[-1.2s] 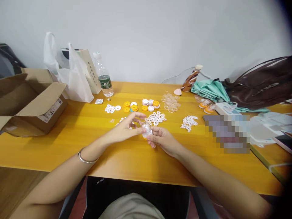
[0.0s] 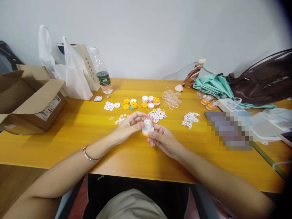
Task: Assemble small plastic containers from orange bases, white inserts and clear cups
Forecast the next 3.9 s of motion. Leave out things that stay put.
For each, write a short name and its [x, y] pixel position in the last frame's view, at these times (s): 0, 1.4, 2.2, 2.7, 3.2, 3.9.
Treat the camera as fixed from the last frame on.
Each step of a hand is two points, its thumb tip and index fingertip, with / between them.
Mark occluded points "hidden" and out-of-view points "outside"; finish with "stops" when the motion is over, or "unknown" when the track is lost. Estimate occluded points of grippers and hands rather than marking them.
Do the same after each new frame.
left hand: [145, 123]/[150, 117] [145, 126]/[154, 120] [140, 117]/[153, 122] [143, 121]/[151, 120] [145, 125]/[152, 123] [146, 132]/[152, 126]

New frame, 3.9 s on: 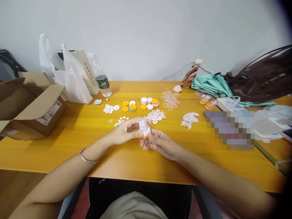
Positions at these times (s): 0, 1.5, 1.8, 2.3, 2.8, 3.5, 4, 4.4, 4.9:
clear container with orange base: [145, 128] [145, 126] [143, 126] [144, 125] [144, 123] [144, 123] [150, 124] [185, 100] [194, 96]
left hand: [144, 134]/[150, 128] [147, 132]/[147, 126] [146, 132]/[146, 125] [145, 130]/[148, 122] [145, 127]/[148, 122] [144, 127]/[149, 122] [150, 138]/[147, 118] [148, 141]/[152, 135] [153, 166]/[161, 143]
right hand: [148, 134]/[144, 138] [148, 131]/[143, 132] [150, 129]/[143, 128] [150, 127]/[145, 128] [149, 127]/[142, 129] [150, 125]/[143, 132] [152, 123]/[151, 118] [192, 94]/[188, 98] [190, 97]/[196, 95]

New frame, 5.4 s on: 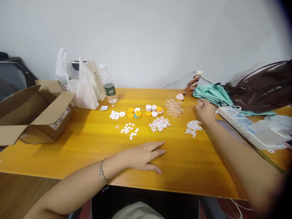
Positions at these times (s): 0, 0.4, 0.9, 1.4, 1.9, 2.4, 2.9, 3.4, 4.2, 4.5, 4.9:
orange round base: [130, 115] [130, 115] [130, 115] [130, 115] [130, 115] [130, 115] [130, 115] [131, 115] [140, 125] [151, 147] [152, 150]
left hand: [161, 176]/[167, 151] [163, 176]/[169, 153] [121, 114]/[120, 114] [125, 115]/[123, 114] [118, 117]/[118, 114] [117, 116]/[115, 116] [149, 144]/[147, 144] [134, 120]/[133, 116] [141, 128]/[141, 120] [151, 152]/[154, 146] [153, 157]/[155, 148]

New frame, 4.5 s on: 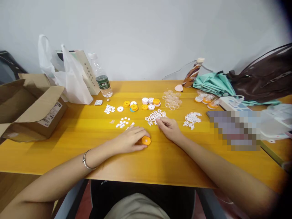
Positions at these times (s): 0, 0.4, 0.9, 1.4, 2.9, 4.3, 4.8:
left hand: [146, 147]/[149, 140] [147, 151]/[151, 142] [127, 120]/[127, 119] [108, 123]/[109, 123] [109, 123]/[109, 124] [143, 138]/[144, 138] [143, 139]/[144, 138]
right hand: [156, 119]/[163, 129] [154, 121]/[161, 131] [151, 129]/[157, 133] [150, 148]/[148, 138] [149, 143]/[147, 137] [146, 143]/[144, 137] [146, 142]/[143, 136]

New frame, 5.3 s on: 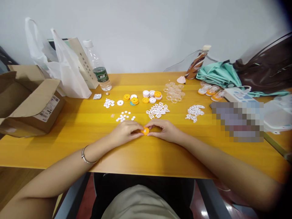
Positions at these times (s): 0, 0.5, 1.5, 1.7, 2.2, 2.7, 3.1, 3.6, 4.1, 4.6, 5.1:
orange round base: [146, 131] [146, 130] [146, 130] [146, 130] [146, 130] [146, 131] [146, 130] [146, 136] stops
left hand: [143, 134]/[145, 131] [142, 133]/[145, 131] [142, 134]/[144, 133] [142, 134]/[145, 132] [142, 134]/[145, 132] [143, 134]/[146, 132] [145, 129]/[146, 130] [146, 130]/[148, 132] [142, 136]/[145, 135] [143, 136]/[142, 137] [143, 134]/[142, 134]
right hand: [148, 134]/[144, 128] [149, 133]/[145, 130] [148, 134]/[146, 134] [149, 134]/[146, 133] [149, 134]/[148, 130] [148, 136]/[146, 128] [148, 134]/[147, 128] [153, 137]/[149, 136] [152, 139]/[147, 137] [149, 138]/[146, 138] [149, 137]/[147, 137]

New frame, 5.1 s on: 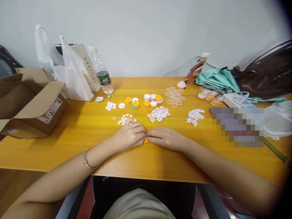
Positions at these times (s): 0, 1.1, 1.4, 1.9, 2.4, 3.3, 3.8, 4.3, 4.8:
small white gear: hidden hidden hidden [121, 123] [129, 127] [144, 135] stops
small white gear: hidden hidden hidden hidden hidden hidden [127, 115] [148, 128] [148, 134]
left hand: [145, 137]/[143, 137] [114, 117]/[110, 122] [121, 122]/[119, 122] [119, 123]/[119, 124] [143, 135]/[144, 134] [125, 114]/[127, 113] [125, 116]/[126, 117] [144, 129]/[146, 129] [141, 132]/[143, 131]
right hand: [151, 140]/[149, 140] [156, 135]/[148, 135] [156, 131]/[149, 133] [148, 141]/[145, 132] [147, 140]/[144, 133] [148, 141]/[145, 133] [149, 150]/[144, 132] [151, 132]/[148, 128] [153, 131]/[150, 133]

